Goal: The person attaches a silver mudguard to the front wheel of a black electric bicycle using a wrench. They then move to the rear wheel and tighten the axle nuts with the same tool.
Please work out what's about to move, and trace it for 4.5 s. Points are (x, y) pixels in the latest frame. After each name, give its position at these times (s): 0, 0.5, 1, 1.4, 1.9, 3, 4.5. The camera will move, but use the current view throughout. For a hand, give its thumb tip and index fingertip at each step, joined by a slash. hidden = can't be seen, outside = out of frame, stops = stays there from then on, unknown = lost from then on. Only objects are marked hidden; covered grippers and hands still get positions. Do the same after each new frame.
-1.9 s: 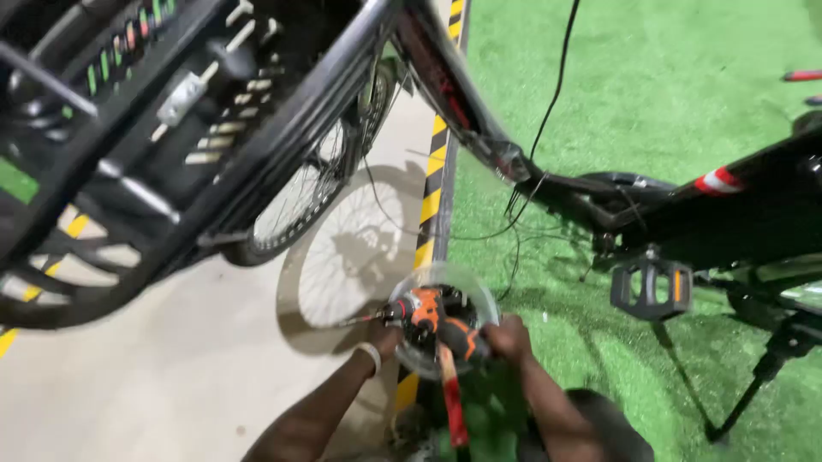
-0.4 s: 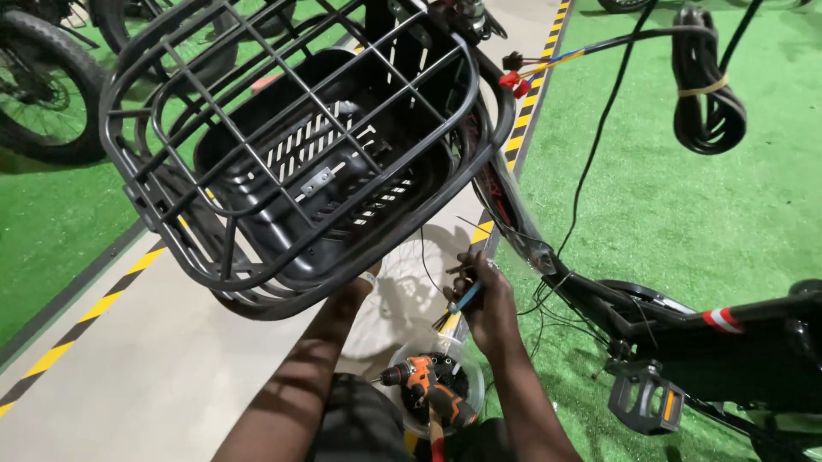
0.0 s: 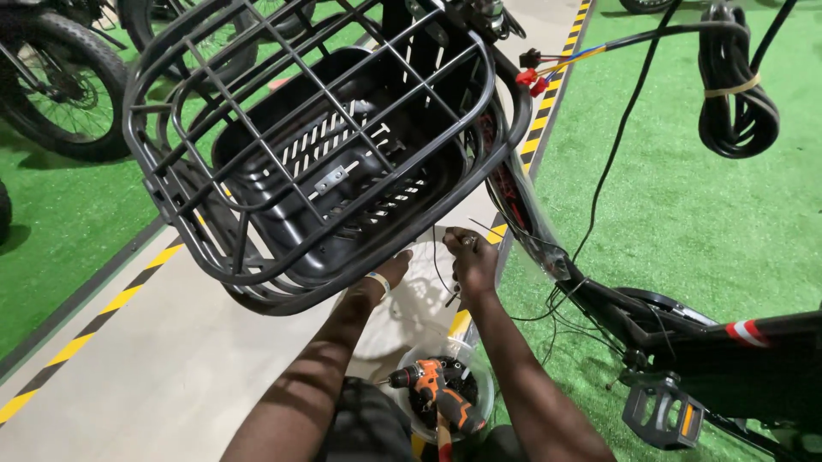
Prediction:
folding hex wrench set: (460, 276) (507, 191) (493, 197) (487, 195) (468, 201) (535, 300) (529, 317)
silver mudguard with wire stay: hidden (510, 176) (507, 162) (493, 161) (475, 168) (503, 194) (493, 202)
black electric bicycle's front wheel and fork: hidden (416, 212) (429, 199) (430, 199) (424, 213) (439, 222) (444, 213)
left hand: (421, 250)/(393, 239) (451, 195)/(408, 194) (422, 175)/(398, 160) (398, 161)/(389, 164) (387, 129)/(390, 120) (421, 134)/(418, 109) (445, 205)/(448, 189)
right hand: (449, 236)/(451, 232) (489, 191)/(499, 169) (468, 192)/(477, 184) (459, 193)/(468, 185) (442, 198)/(445, 191) (524, 274)/(539, 279) (503, 292)/(525, 289)

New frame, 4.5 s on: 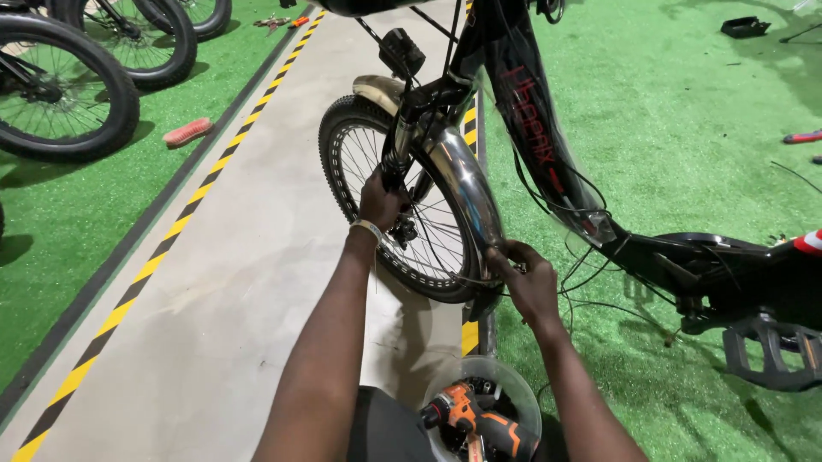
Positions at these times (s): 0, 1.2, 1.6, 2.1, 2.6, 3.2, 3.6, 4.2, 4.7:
folding hex wrench set: (516, 266) (511, 268) (503, 252) (524, 279) (427, 323) (439, 328) (426, 327) stops
silver mudguard with wire stay: (452, 160) (446, 167) (445, 169) (446, 168) (457, 153) (457, 153) (457, 153) (457, 153) (481, 147)
black electric bicycle's front wheel and fork: (398, 203) (397, 201) (388, 207) (390, 208) (393, 197) (402, 188) (412, 190) (420, 195) (415, 185)
left hand: (398, 191)/(397, 175) (392, 212)/(392, 179) (393, 211)/(393, 195) (397, 217)/(392, 203) (405, 216)/(393, 191) (398, 220)/(396, 224) (409, 227)/(411, 221) (408, 230)/(416, 226) (424, 233)/(421, 232)
right hand: (482, 252)/(500, 247) (472, 266)/(504, 244) (475, 255)/(500, 236) (501, 254)/(516, 261) (441, 303)/(438, 304) (437, 301)/(448, 303) (428, 222)/(431, 210) (422, 220)/(428, 222) (410, 271)/(423, 257)

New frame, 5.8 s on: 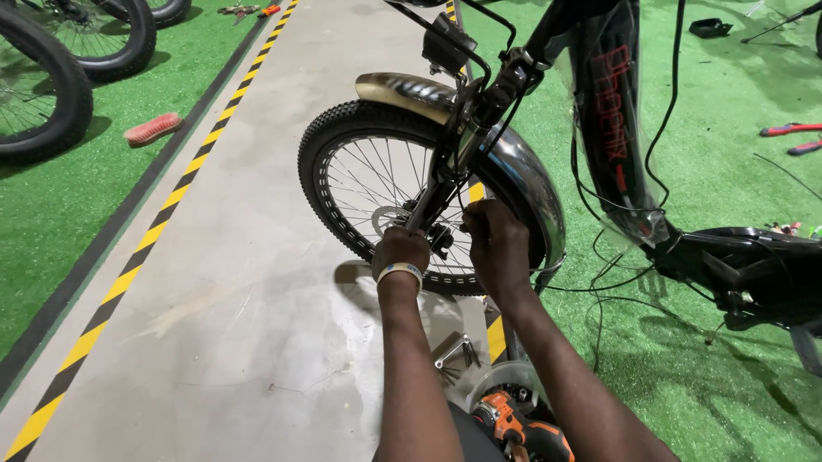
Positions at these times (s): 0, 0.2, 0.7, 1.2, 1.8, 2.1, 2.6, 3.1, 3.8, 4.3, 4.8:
silver mudguard with wire stay: (514, 157) (514, 157) (514, 157) (514, 157) (508, 144) (507, 145) (504, 144) (486, 152) (482, 155) (484, 163) (497, 169)
black electric bicycle's front wheel and fork: (417, 199) (420, 198) (416, 198) (404, 199) (415, 193) (416, 194) (407, 194) (442, 230) stops
left hand: (416, 231)/(407, 241) (414, 231)/(410, 244) (417, 236)/(410, 243) (411, 241)/(405, 247) (407, 233)/(403, 233) (405, 232)/(398, 234) (411, 233)/(408, 245) (406, 268)/(409, 273) (411, 260)/(395, 269) (367, 268)/(350, 289) (345, 283)/(331, 318)
right hand: (468, 213)/(468, 214) (467, 215)/(465, 216) (454, 231)/(450, 229) (443, 269)/(446, 269) (438, 259)/(435, 261) (422, 275)/(429, 284) (468, 261)/(471, 260) (475, 258)/(474, 261) (425, 269)/(428, 264) (427, 275)/(428, 264) (441, 264)/(434, 267)

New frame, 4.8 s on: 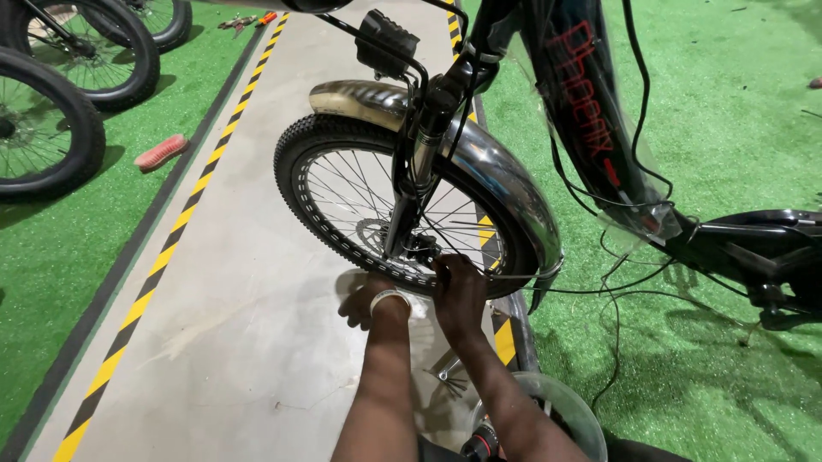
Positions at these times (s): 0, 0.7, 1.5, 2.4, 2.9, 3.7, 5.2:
silver mudguard with wire stay: (496, 160) (522, 177) (522, 177) (538, 177) (523, 179) (534, 186) (534, 186)
left hand: (359, 276)/(348, 309) (441, 253)/(427, 246) (453, 254)/(441, 251) (459, 249)/(453, 252) (457, 249)/(445, 251) (465, 254)/(456, 253) (451, 276)/(449, 263)
right hand: (439, 260)/(433, 263) (464, 214)/(476, 199) (476, 267)/(471, 255) (474, 277)/(473, 278) (465, 283)/(467, 275) (478, 206)/(490, 205) (470, 205)/(493, 210)

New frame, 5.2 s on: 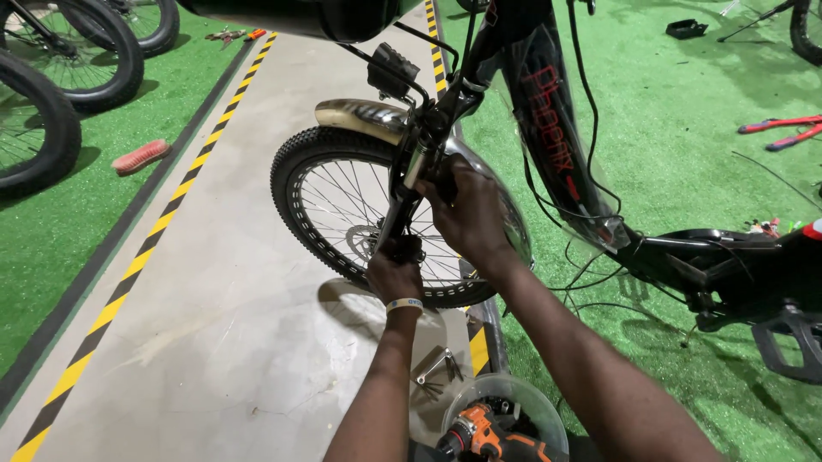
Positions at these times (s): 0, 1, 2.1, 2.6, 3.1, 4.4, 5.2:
folding hex wrench set: (437, 371) (437, 371) (437, 371) (437, 371) (456, 286) (461, 288) (400, 287)
left hand: (405, 259)/(403, 248) (393, 248)/(409, 251) (396, 261)/(389, 263) (395, 276)/(394, 275) (427, 301)/(425, 294) (439, 283)/(440, 278) (385, 263)/(376, 274)
right hand: (417, 185)/(438, 189) (418, 185)/(441, 201) (401, 295)/(406, 294) (419, 342)/(419, 334) (466, 286)/(466, 279) (456, 291)/(456, 284) (400, 276)/(390, 281)

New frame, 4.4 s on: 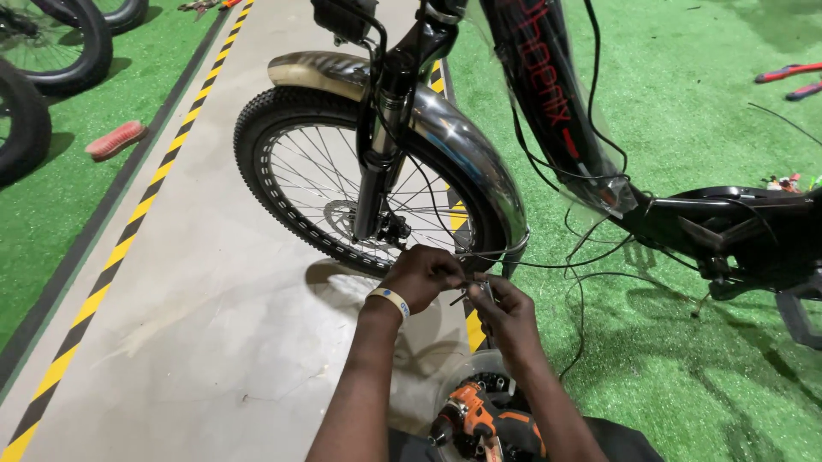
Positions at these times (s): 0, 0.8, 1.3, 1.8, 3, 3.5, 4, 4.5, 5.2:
folding hex wrench set: (475, 287) (410, 280) (418, 288) (420, 302) (446, 297) (448, 299) (450, 296) (461, 297) (466, 307)
left hand: (456, 281)/(457, 275) (400, 257)/(391, 268) (395, 265)/(392, 269) (383, 268)/(377, 275) (397, 258)/(397, 270) (398, 255)/(395, 266) (404, 258)/(404, 269) (407, 259)/(407, 277) (407, 260)/(404, 266)
right hand: (474, 290)/(474, 283) (415, 271)/(404, 276) (393, 302)/(412, 290) (408, 306)/(421, 292) (436, 292)/(440, 281) (436, 293)/(439, 282) (449, 284)/(445, 282) (453, 294)/(462, 294) (473, 295)/(470, 301)

